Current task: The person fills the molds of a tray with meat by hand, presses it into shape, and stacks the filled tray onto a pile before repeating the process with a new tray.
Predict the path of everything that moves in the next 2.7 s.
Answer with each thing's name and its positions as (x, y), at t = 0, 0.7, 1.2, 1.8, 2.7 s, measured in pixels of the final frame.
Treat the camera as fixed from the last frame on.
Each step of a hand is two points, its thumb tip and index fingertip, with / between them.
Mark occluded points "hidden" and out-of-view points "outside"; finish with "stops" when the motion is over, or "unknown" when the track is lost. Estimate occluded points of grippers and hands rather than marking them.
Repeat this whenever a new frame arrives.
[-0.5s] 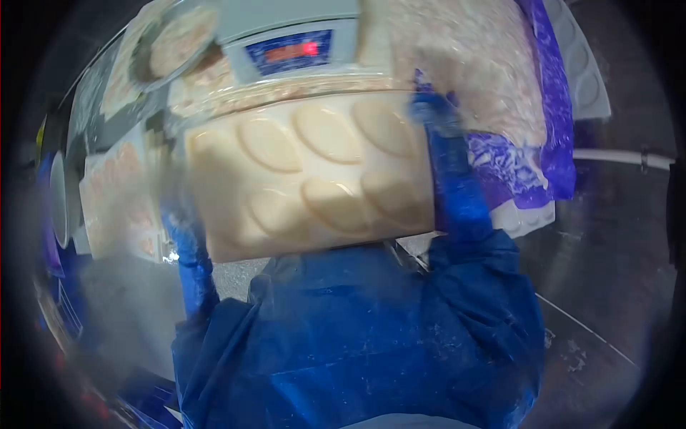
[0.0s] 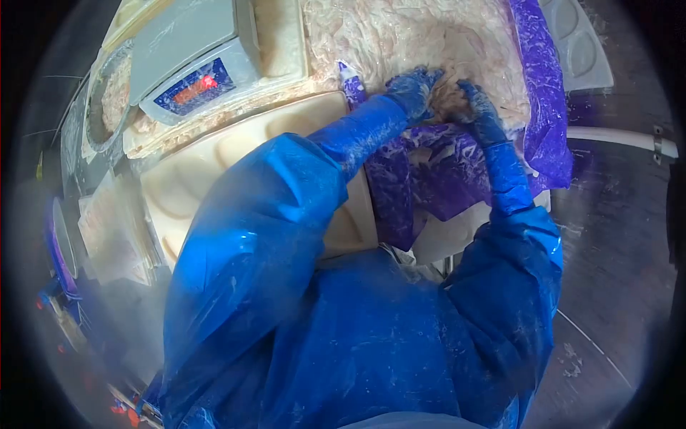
handful of raw meat: (448, 99) (271, 141) (252, 176) (263, 173) (263, 173)
small piece of raw meat: hidden hidden (209, 224) (193, 231) (169, 197)
left hand: (434, 109)/(438, 72) (213, 203)/(208, 164) (206, 238)/(201, 227) (195, 236)/(193, 223) (156, 213)/(156, 202)
right hand: (451, 102)/(455, 81) (267, 196)/(245, 178) (238, 216)/(242, 201) (193, 230)/(191, 224) (171, 177)/(159, 179)

